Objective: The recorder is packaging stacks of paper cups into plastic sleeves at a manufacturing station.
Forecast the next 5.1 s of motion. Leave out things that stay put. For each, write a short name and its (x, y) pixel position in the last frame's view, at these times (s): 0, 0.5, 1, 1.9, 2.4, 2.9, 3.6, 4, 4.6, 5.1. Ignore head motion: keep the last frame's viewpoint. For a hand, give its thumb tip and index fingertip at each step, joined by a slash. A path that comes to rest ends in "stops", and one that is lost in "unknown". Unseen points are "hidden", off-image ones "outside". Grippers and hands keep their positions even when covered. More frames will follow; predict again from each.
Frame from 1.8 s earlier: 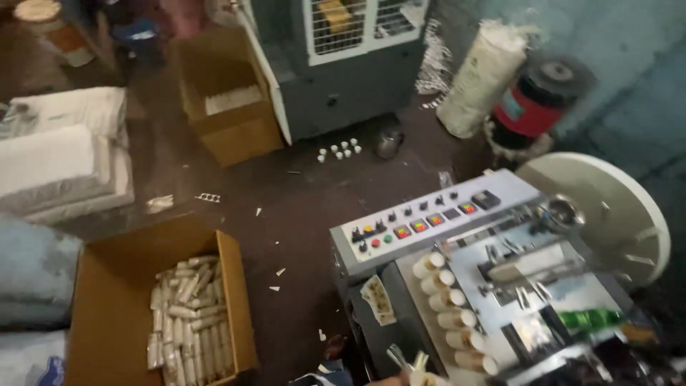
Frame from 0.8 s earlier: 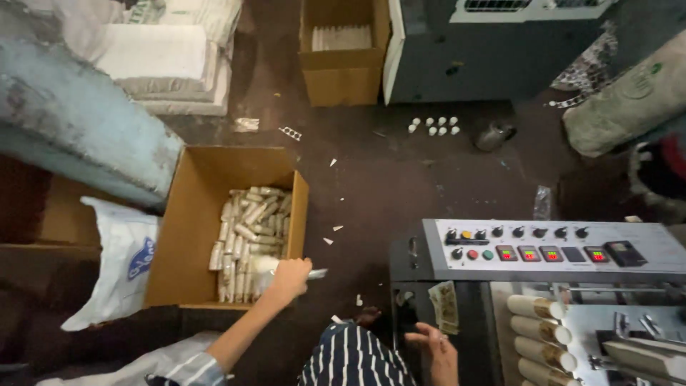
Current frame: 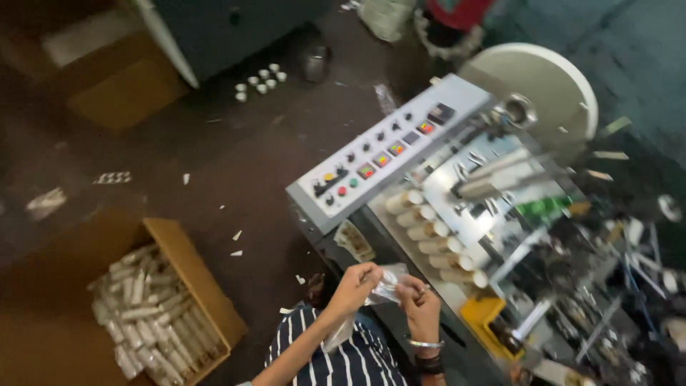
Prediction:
short stack of paper cups: (463, 277) (463, 277) (463, 277) (463, 277) (417, 302) (398, 365) (196, 360) hidden hidden hidden
clear plastic sleeve: (381, 286) (397, 309) (412, 301) (453, 314) (407, 311) (404, 347) (252, 325) hidden hidden hidden
clear plastic sleeve: hidden hidden hidden hidden hidden hidden hidden (354, 311) (400, 319) (411, 352)
left hand: (383, 279)/(384, 284) (401, 286)/(403, 298) (434, 315)/(433, 319) (458, 309)/(457, 300) (403, 292)/(402, 296) (421, 317)/(418, 322) (261, 331)/(254, 324) (363, 308)/(362, 308) (410, 306)/(412, 309) (401, 348)/(402, 351)
right hand: (398, 288)/(400, 281) (420, 325)/(416, 327) (440, 325)/(438, 311) (482, 316)/(476, 312) (439, 304)/(439, 295) (429, 331)/(414, 339) (373, 298)/(367, 292) (375, 297)/(371, 300) (436, 309)/(430, 305) (414, 349)/(405, 339)

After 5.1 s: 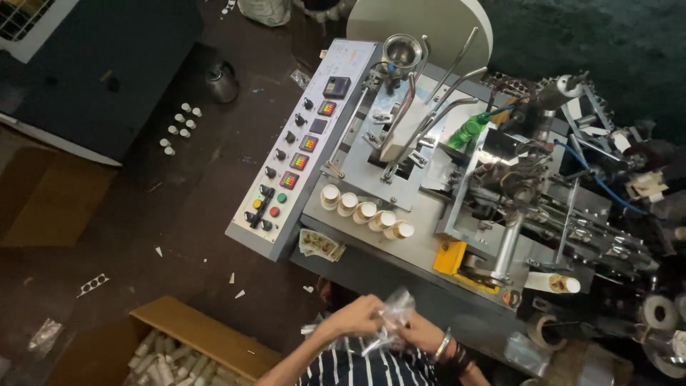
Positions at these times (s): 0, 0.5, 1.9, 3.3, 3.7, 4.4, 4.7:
short stack of paper cups: (383, 221) (383, 221) (383, 221) (383, 221) (383, 221) (387, 229) (372, 253)
clear plastic sleeve: (391, 320) (393, 257) (236, 383) hidden hidden hidden hidden
clear plastic sleeve: hidden hidden hidden (351, 300) (335, 316) (381, 252) (365, 256)
left hand: (382, 319)/(385, 322) (387, 236)/(390, 235) outside/(234, 375) (364, 277)/(370, 278) (367, 287)/(367, 290) (374, 229)/(378, 227) (356, 250)/(358, 253)
right hand: (390, 317)/(382, 310) (408, 224)/(408, 216) (324, 301)/(322, 292) (375, 277)/(367, 271) (380, 285)/(374, 291) (402, 221)/(399, 213) (376, 245)/(374, 234)

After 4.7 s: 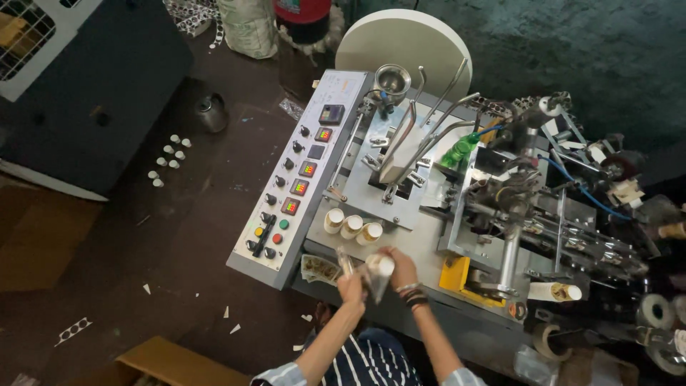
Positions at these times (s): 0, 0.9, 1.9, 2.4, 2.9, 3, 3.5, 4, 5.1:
short stack of paper cups: (378, 271) (303, 366) hidden hidden hidden hidden hidden hidden hidden
short stack of paper cups: (370, 233) (370, 233) (370, 233) (370, 233) (370, 233) (370, 233) (370, 233) (378, 238) (333, 323)
clear plastic sleeve: (372, 274) (310, 346) hidden hidden hidden hidden hidden hidden hidden
clear plastic sleeve: hidden hidden (363, 306) (362, 324) (349, 313) (337, 324) (347, 348) (376, 251) (333, 318)
left hand: (362, 269)/(364, 272) (327, 333)/(332, 322) (378, 324)/(348, 273) (369, 301)/(375, 299) (369, 298)/(372, 302) (362, 292)/(366, 296) (372, 317)/(367, 325) (366, 246)/(368, 242) (334, 298)/(341, 296)
right hand: (383, 261)/(379, 250) (323, 324)/(319, 312) (385, 288)/(372, 288) (378, 294)/(370, 290) (379, 286)/(373, 282) (382, 287)/(378, 285) (370, 320)/(367, 324) (394, 235)/(394, 230) (344, 302)/(341, 291)

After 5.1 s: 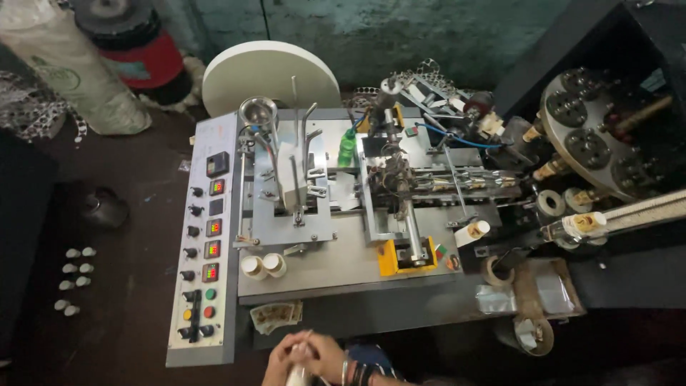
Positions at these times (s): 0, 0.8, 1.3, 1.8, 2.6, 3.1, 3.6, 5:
tall stack of paper cups: (472, 233) (506, 227) (514, 239) (462, 300) (289, 344) (193, 362) outside outside
short stack of paper cups: hidden hidden hidden hidden hidden hidden (319, 282) (287, 267)
right hand: (301, 347)/(296, 336) (472, 231)/(499, 228) (476, 248)/(488, 250) (422, 309)/(422, 302) outside/(307, 375) (303, 294)/(300, 283) (308, 311)/(310, 299) (308, 283)/(318, 265)

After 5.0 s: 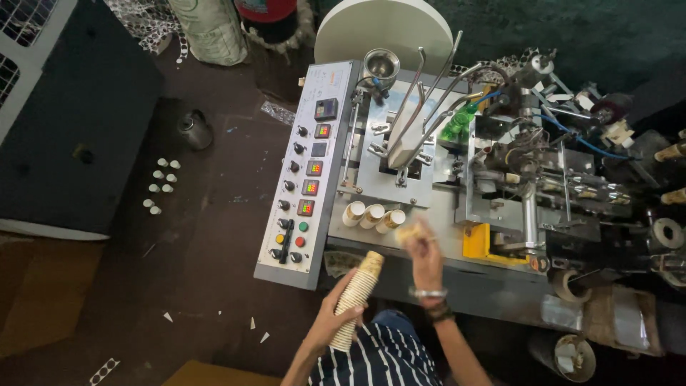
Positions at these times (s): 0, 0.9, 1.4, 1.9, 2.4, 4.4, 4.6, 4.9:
tall stack of paper cups: (356, 300) (344, 300) (387, 293) (362, 296) (330, 294) hidden hidden (468, 272)
short stack of paper cups: (391, 221) (391, 221) (398, 204) stops
short stack of paper cups: hidden hidden hidden (428, 249) (414, 225) (405, 204) stops
left hand: (361, 306)/(350, 269) (349, 306)/(340, 268) (368, 294)/(376, 290) (356, 292)/(363, 289) (322, 291)/(329, 286) unknown
right hand: (412, 240)/(422, 225) (386, 228)/(403, 205) (416, 268)/(416, 258) (406, 259)/(421, 246) (403, 234)/(424, 217) outside outside outside

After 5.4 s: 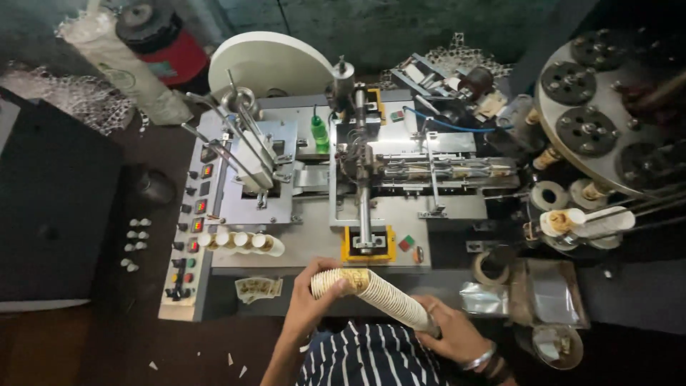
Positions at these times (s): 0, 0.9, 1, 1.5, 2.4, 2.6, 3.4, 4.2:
long stack of paper cups: (394, 301) (359, 302) (355, 305) (347, 308) (318, 297) (316, 295) (336, 280) (338, 287)
printed paper cup: (562, 222) (562, 222) (562, 222) (562, 222) (534, 215) (535, 216) outside hidden
left hand: (343, 282)/(338, 270) (358, 339)/(349, 284) (359, 336)/(347, 280) (359, 315)/(347, 263) (325, 292)/(306, 256) (323, 292)/(305, 256) (342, 281)/(330, 240) (342, 293)/(330, 250)
right hand: (417, 333)/(414, 296) (379, 261)/(382, 221) (376, 260)/(378, 223) (377, 246)/(368, 227) (532, 212)/(548, 197) (527, 215)/(549, 196) outside (406, 277)/(402, 262)

